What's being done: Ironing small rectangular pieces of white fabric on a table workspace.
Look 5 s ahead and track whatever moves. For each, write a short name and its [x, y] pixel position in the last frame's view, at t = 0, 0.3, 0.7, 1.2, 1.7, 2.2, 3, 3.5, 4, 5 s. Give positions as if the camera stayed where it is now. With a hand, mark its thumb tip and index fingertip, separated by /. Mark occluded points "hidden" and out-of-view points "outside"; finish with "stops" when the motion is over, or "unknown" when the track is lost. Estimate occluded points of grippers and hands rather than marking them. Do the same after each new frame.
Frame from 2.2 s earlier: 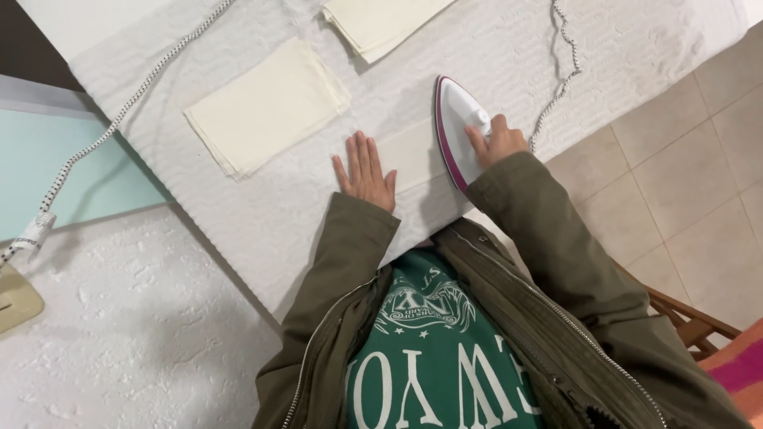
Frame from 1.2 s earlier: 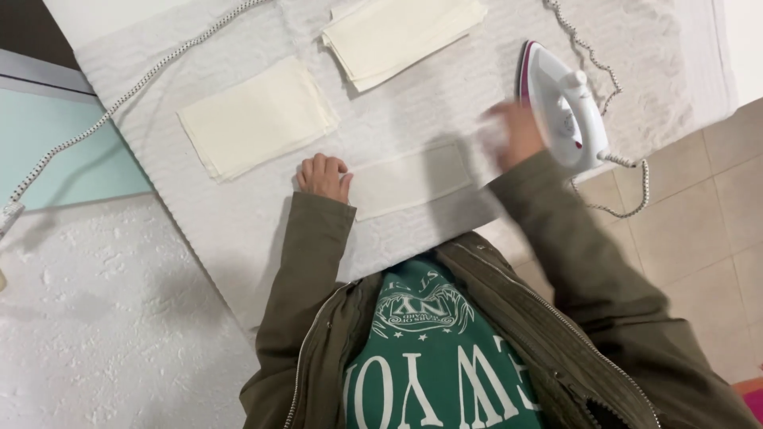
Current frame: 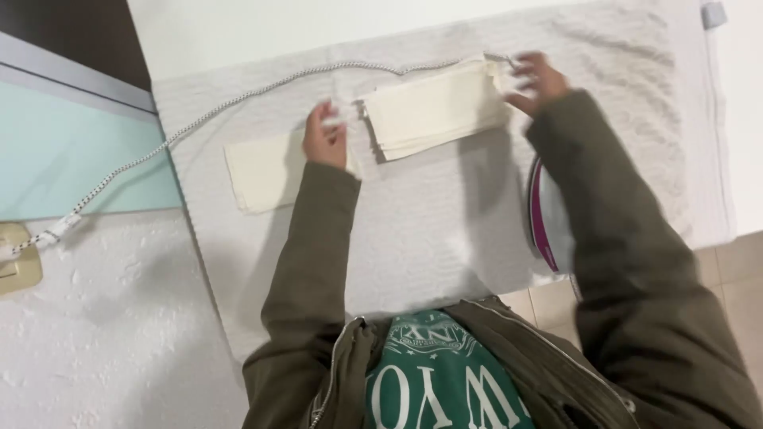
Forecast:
white and magenta iron: [551, 214] [551, 214] [581, 195] [605, 160] [619, 149] [634, 151] [594, 155] [612, 182] [541, 222] [473, 236]
white rectangular fabric piece: [272, 170] [272, 170] [280, 147] [275, 142] [296, 137] [304, 144] [382, 164] [510, 228] [481, 251] [445, 255]
left hand: [341, 127]/[330, 110] [361, 149]/[344, 141] [348, 138]/[335, 140] [348, 147]/[335, 137] [354, 139]/[346, 137] [361, 127]/[354, 134] [417, 184]/[408, 185] [435, 228]/[435, 210] [430, 243]/[414, 222] [385, 236]/[382, 224]
right hand: [505, 99]/[518, 67] [591, 192]/[631, 156] [593, 217]/[615, 184] [640, 177]/[642, 132] [653, 165]/[652, 124] [667, 166]/[668, 123] [599, 157]/[629, 150] [615, 183]/[647, 185] [553, 226]/[570, 227] [483, 245]/[502, 239]

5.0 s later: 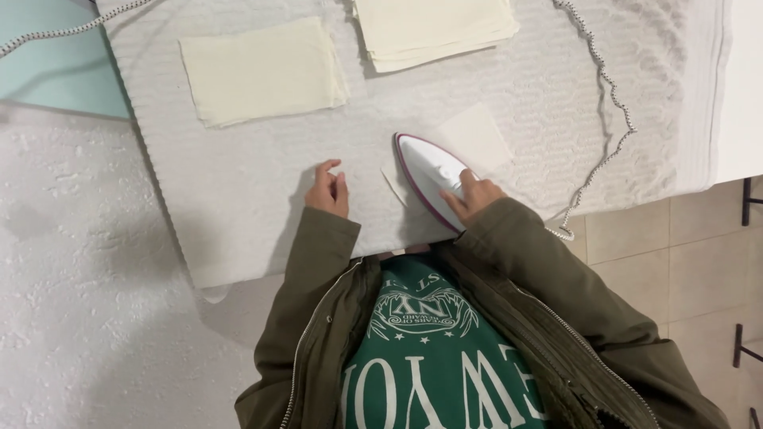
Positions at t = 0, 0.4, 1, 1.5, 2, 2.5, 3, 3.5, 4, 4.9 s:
white and magenta iron: [436, 180] [422, 184] [423, 174] [498, 134] [567, 119] stops
white rectangular fabric piece: [465, 143] [465, 143] [465, 143] [465, 143] [465, 143] [421, 172] [444, 212] [411, 183] [422, 176] [437, 164]
left hand: [343, 179]/[340, 166] [335, 168]/[334, 159] [336, 170]/[338, 162] [361, 175]/[348, 162] [382, 176]/[367, 167] [380, 176]/[366, 157] [383, 199]/[379, 192] [351, 163]/[344, 150] [382, 159]/[385, 147] [421, 159]/[443, 142]
right hand: [444, 193]/[463, 189] [431, 197]/[451, 194] [436, 185]/[454, 179] [510, 137]/[532, 137] [509, 111]/[518, 87] [468, 119]/[472, 116] [499, 182]/[499, 168] [458, 145]/[461, 139] stops

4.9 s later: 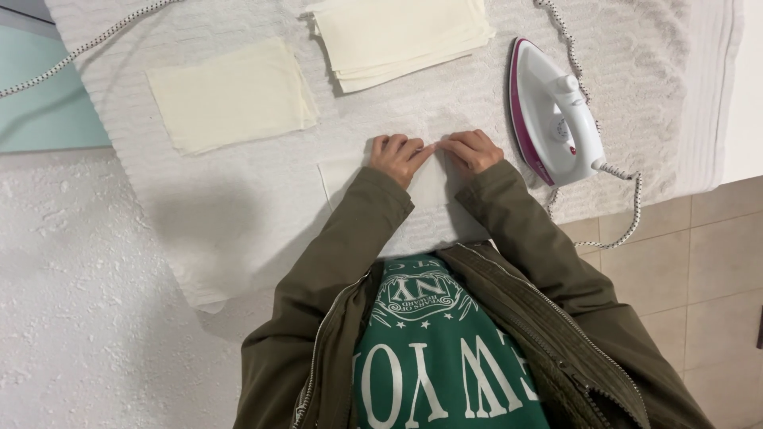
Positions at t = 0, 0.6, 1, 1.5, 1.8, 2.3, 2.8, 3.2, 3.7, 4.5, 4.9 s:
white and magenta iron: [553, 116] [553, 116] [543, 110] [496, 154] [492, 152] [480, 147] [469, 144] [460, 144] [449, 142] [430, 142] [419, 141]
left hand: [411, 162]/[432, 145] [416, 160]/[431, 146] [415, 157]/[430, 146] [412, 159]/[427, 149] [401, 162]/[412, 149] [393, 169]/[405, 150] [378, 173]/[393, 151] [379, 167]/[389, 149] [364, 172]/[378, 154] [345, 171]/[352, 160] [330, 169]/[331, 162]
right hand: [450, 150]/[444, 142] [459, 159]/[444, 146] [552, 105]/[576, 96] [496, 175]/[515, 153] [491, 173]/[516, 154] [479, 170]/[501, 142] [469, 168]/[488, 140] [459, 169]/[477, 137] [449, 166]/[469, 137] [429, 166]/[450, 137] [420, 166]/[443, 138]

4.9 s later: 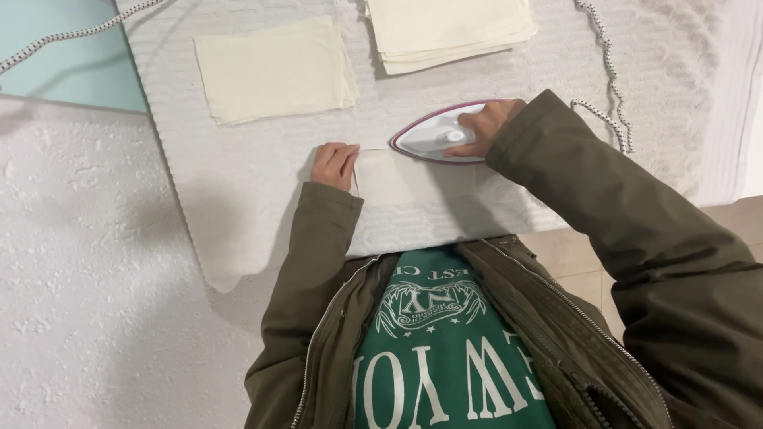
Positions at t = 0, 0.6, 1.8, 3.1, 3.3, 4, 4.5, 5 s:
white and magenta iron: [447, 132] [432, 133] [383, 136] [525, 145] [547, 145] [510, 142] [478, 148] [448, 157]
white rectangular fabric piece: [415, 178] [414, 176] [405, 178] [430, 174] [434, 168] [449, 163] [435, 165] [502, 144]
left hand: [354, 154]/[355, 148] [347, 162]/[355, 149] [308, 164]/[311, 152] [341, 183]/[365, 154] [347, 178]/[370, 152] [376, 176]/[395, 146] [381, 178]/[402, 145] [388, 172]/[411, 144]
right hand: [445, 158]/[470, 131] [428, 157]/[451, 131] [381, 155]/[405, 129] [521, 152]/[549, 141] [547, 154]/[561, 149] [518, 140]/[526, 149] [482, 147]/[493, 154] [450, 160]/[464, 161]

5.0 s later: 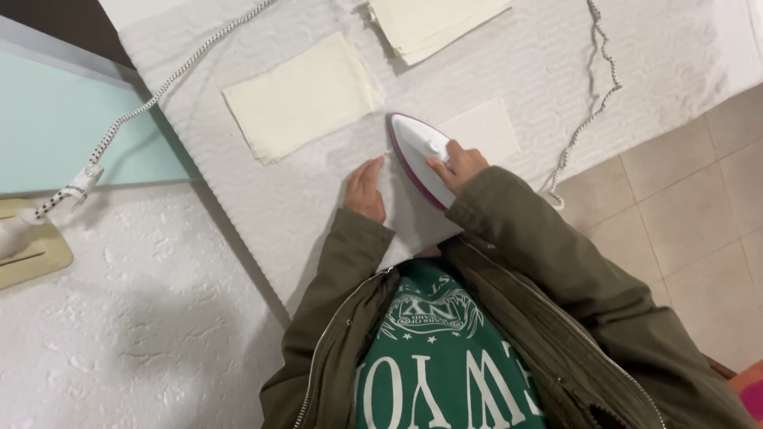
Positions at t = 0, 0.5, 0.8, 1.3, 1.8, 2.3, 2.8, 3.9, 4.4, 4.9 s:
white and magenta iron: [423, 160] [423, 167] [416, 166] [414, 164] [443, 156] [482, 142] [561, 125] [628, 101] stops
white rectangular fabric piece: [475, 135] [475, 135] [475, 135] [475, 135] [475, 135] [475, 135] [458, 159] [532, 155] [434, 177] [431, 187]
left hand: [365, 190]/[378, 159] [358, 189]/[367, 165] [357, 188]/[365, 163] [356, 185]/[365, 163] [402, 185]/[388, 150] [398, 187]/[386, 153] [423, 162]/[422, 152] [519, 146]/[521, 118] [407, 190]/[390, 165] [387, 171]/[378, 157]
right hand: [428, 161]/[447, 157] [425, 168]/[444, 164] [424, 171]/[441, 169] [421, 168]/[441, 168] [448, 159]/[467, 161] [485, 138]/[501, 146] [565, 119]/[587, 118] [561, 145]/[560, 132] [414, 148]/[411, 136] [478, 169]/[479, 151]

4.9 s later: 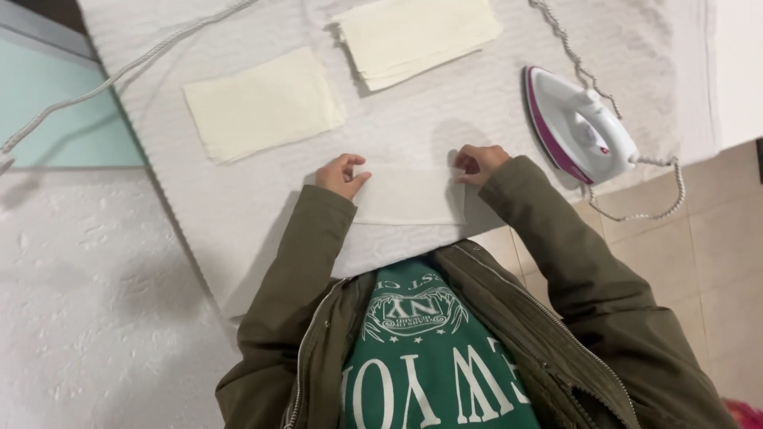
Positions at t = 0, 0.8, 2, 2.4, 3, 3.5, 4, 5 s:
white and magenta iron: [577, 126] [577, 126] [577, 126] [577, 126] [547, 135] [515, 173] [505, 165] [481, 154]
white rectangular fabric piece: [409, 195] [463, 189] [474, 168] [470, 166] [446, 171] [427, 172] [435, 178] [435, 173]
left hand: [368, 175]/[360, 161] [362, 168]/[371, 159] [429, 181]/[448, 160] [423, 185]/[450, 161] [422, 188]/[449, 164] [425, 184]/[449, 162] [416, 172]/[430, 157] [388, 171]/[401, 155]
right hand: [454, 182]/[456, 165] [463, 167]/[465, 160] [462, 171]/[460, 165] [466, 172]/[463, 164] [545, 140]/[568, 128] [511, 192]/[536, 174] [501, 184]/[522, 164] [478, 174]/[499, 152]

